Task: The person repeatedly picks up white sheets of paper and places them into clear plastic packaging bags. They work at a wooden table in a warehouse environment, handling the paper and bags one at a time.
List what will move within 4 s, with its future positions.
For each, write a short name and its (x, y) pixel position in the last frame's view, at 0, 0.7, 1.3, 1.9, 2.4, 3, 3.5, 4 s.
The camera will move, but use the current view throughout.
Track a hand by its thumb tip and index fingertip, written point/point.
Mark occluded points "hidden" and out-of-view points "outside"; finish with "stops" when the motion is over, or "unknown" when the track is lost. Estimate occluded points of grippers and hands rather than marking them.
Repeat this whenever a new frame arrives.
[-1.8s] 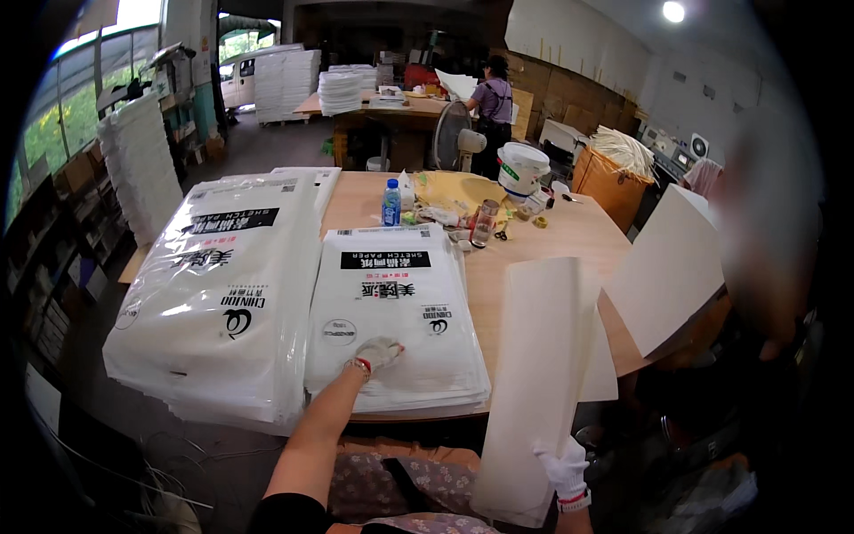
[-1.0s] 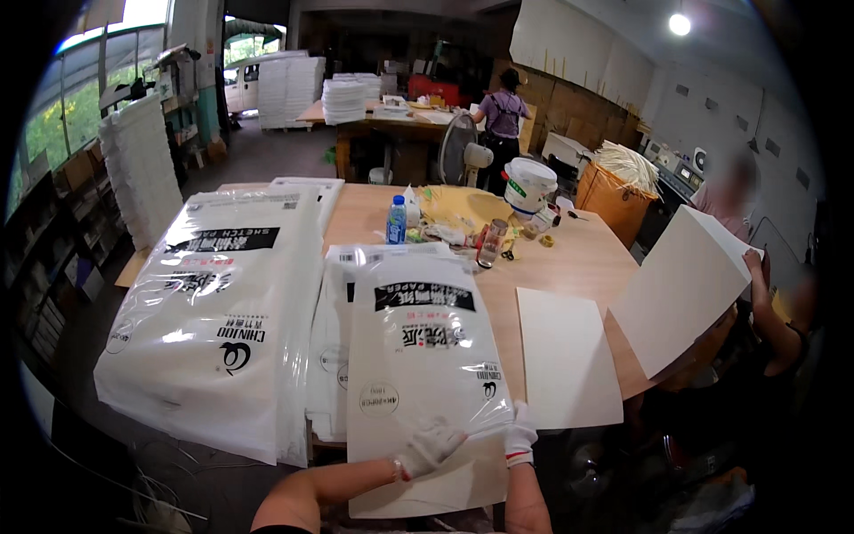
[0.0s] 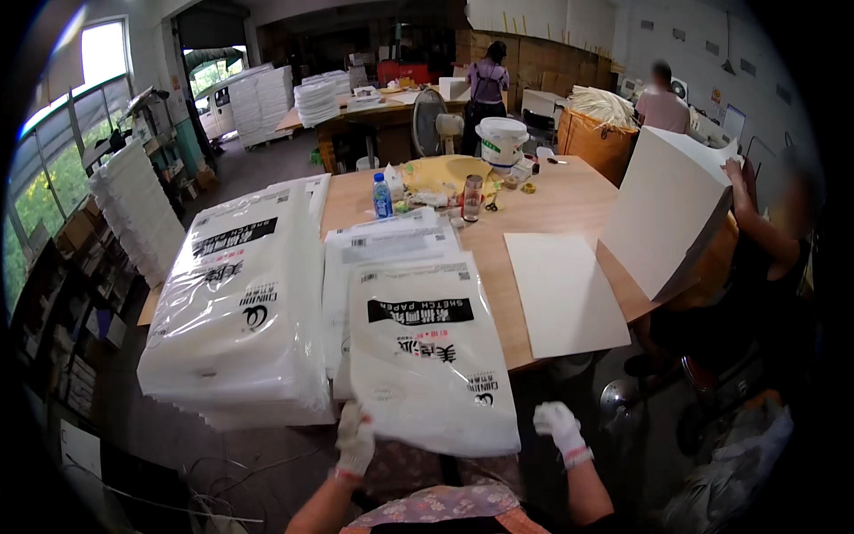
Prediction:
white paper sheets: (430, 358) (228, 299) (237, 296) stops
clear printed plastic bag: (430, 354) (228, 295) (236, 294) stops
white paper sheets: (564, 292) (564, 292) (564, 292) (539, 361) (533, 371) (476, 371) (478, 342) (440, 346)
clear printed plastic bag: (380, 251) (380, 251) (380, 251) (380, 251) (380, 251) (393, 285) (425, 281) (434, 304)
left hand: (360, 419)/(365, 415) (123, 358)/(133, 350) (414, 346)/(404, 327) (503, 358)/(507, 355) (471, 376)/(467, 359) (424, 310)/(429, 314) (537, 359)/(541, 345) (366, 388)/(363, 377)
right hand: (545, 405)/(539, 413) (280, 364)/(277, 365) (533, 369)/(542, 349) (578, 386)/(571, 385) (536, 391)/(539, 388) (522, 441)/(527, 435) (521, 370)/(526, 362) (514, 365)/(516, 337)

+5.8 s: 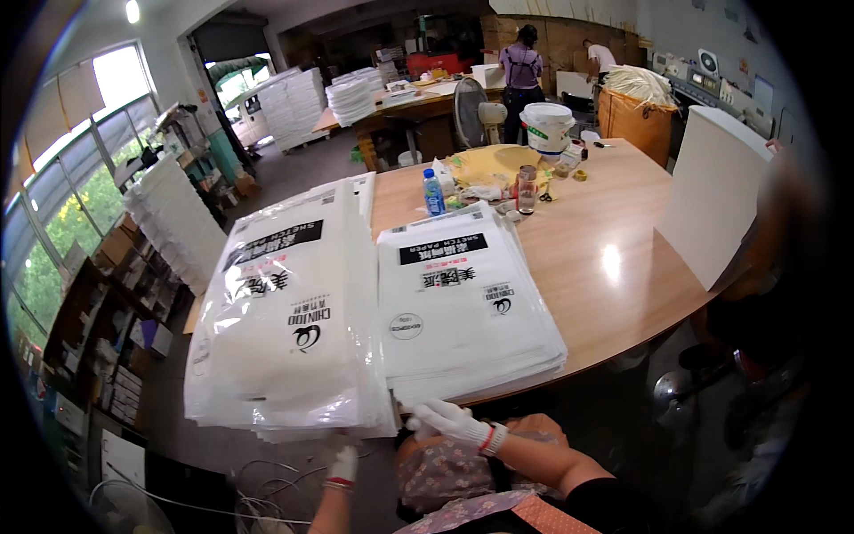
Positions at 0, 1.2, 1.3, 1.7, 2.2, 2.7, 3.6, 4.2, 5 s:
left hand: (345, 431)/(341, 424) (486, 352)/(478, 333) stops
right hand: (426, 410)/(415, 409) (552, 420)/(547, 420) (553, 419)/(547, 420) (556, 416)/(548, 430) (553, 415)/(546, 427) (552, 412)/(548, 430) (572, 434)/(579, 418) (601, 444)/(599, 451) (534, 429)/(534, 427)

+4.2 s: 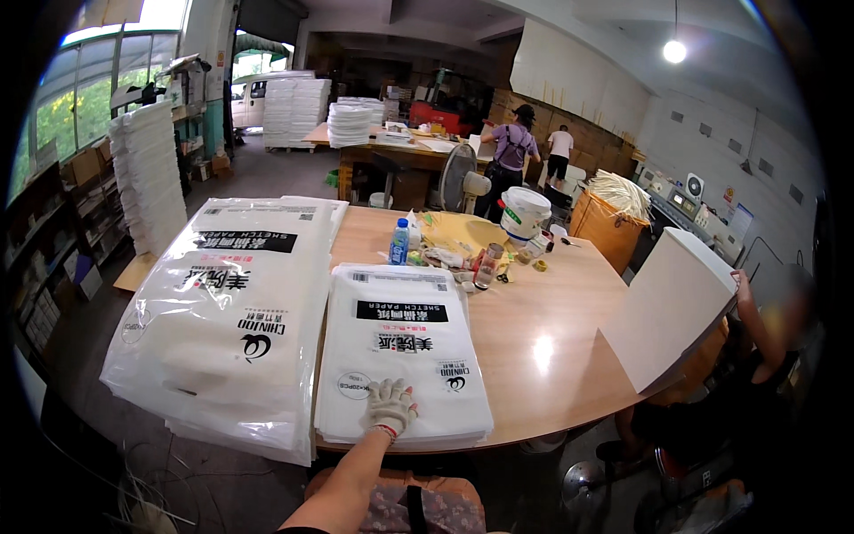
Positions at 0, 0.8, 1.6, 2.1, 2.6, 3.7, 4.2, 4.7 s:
right hand: (510, 514)/(507, 520) (447, 489)/(445, 487) (455, 487)/(451, 487) (454, 488)/(451, 486) (455, 490)/(451, 487) (453, 488)/(451, 485) (442, 486)/(441, 482) (437, 486)/(444, 479)

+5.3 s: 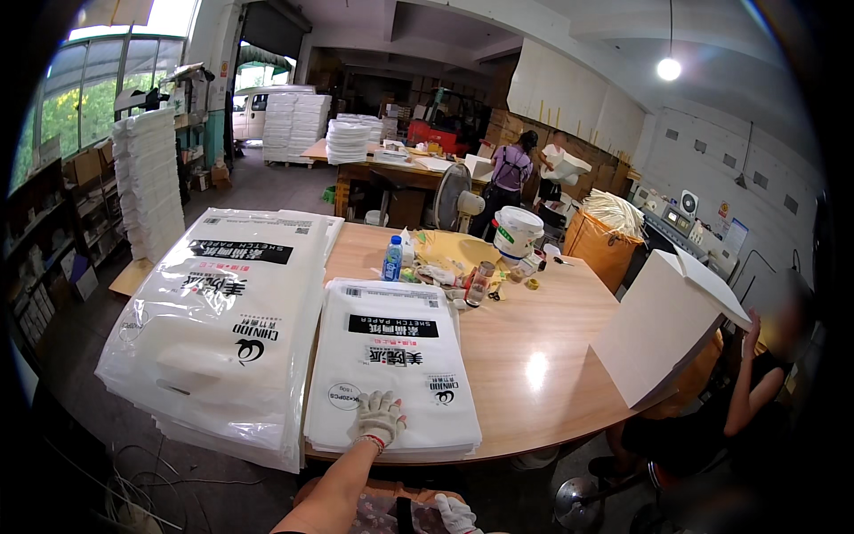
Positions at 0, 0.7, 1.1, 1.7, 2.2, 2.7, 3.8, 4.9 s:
white paper sheets: hidden hidden hidden hidden (581, 420) (581, 420) (515, 440) (446, 453)
clear printed plastic bag: (392, 363) (392, 363) (392, 363) (392, 363) (392, 363) (392, 363) (392, 363) (396, 343)
left hand: (403, 419)/(397, 401) (401, 420)/(395, 401) (400, 419)/(395, 400) (400, 419)/(394, 401) (400, 418)/(394, 401) (396, 421)/(390, 404) (482, 448)/(483, 440) (431, 354)/(430, 357)
right hand: (441, 500)/(439, 497) (441, 499)/(440, 497) (441, 500)/(440, 496) (440, 501)/(439, 506) (440, 500)/(438, 506) (524, 470)/(534, 461) (541, 467)/(533, 466) (485, 509)/(499, 507)

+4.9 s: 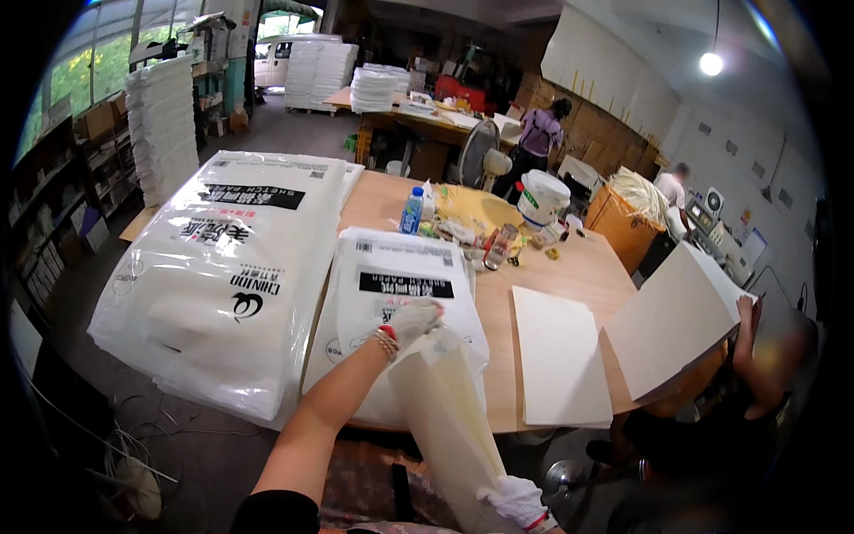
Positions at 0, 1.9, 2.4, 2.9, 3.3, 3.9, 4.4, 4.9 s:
white paper sheets: (447, 425) (268, 265) (222, 263) stops
clear printed plastic bag: (407, 300) (270, 257) (223, 259) stops
white paper sheets: (560, 355) (560, 355) (560, 355) (557, 358) (566, 351) (507, 426) (513, 417) (458, 396)
clear printed plastic bag: hidden (427, 329) (427, 329) (427, 329) (427, 329) (427, 329) (401, 322) (436, 286)
left hand: (443, 317)/(442, 320) (127, 359)/(103, 319) (168, 418)/(161, 410) (306, 460)/(305, 458) (466, 439)/(469, 438) (468, 500)/(481, 467) (415, 363)/(408, 361) (499, 377)/(505, 368)
right hand: (481, 490)/(494, 489) (376, 381)/(360, 369) (406, 410)/(409, 397) (526, 419)/(548, 397) (551, 398)/(554, 395) (494, 455)/(497, 451) (516, 480)/(519, 473) (480, 419)/(493, 424)

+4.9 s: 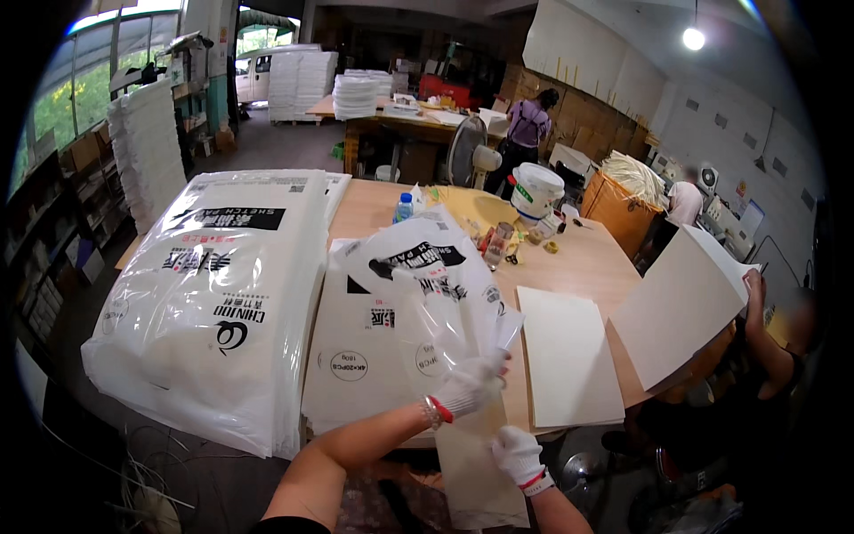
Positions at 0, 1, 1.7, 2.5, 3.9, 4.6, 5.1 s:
white paper sheets: (467, 407) (427, 436) (417, 443) (417, 440) (252, 304) stops
clear printed plastic bag: (434, 300) (432, 405) (423, 391) (419, 437) (258, 302) stops
white paper sheets: (568, 355) (568, 355) (568, 355) (568, 355) (576, 359) (578, 353) (525, 434)
left hand: (506, 389)/(512, 378) (320, 493)/(323, 487) (338, 468)/(331, 457) (314, 512)/(314, 513) (265, 511)/(269, 513) (513, 445)/(515, 447) (481, 480)/(480, 446)
right hand: (490, 431)/(503, 435) (500, 518)/(510, 487) (495, 476)/(498, 456) (503, 529)/(502, 512) (534, 432)/(555, 410) (565, 398)/(564, 398) (542, 475)/(528, 472)

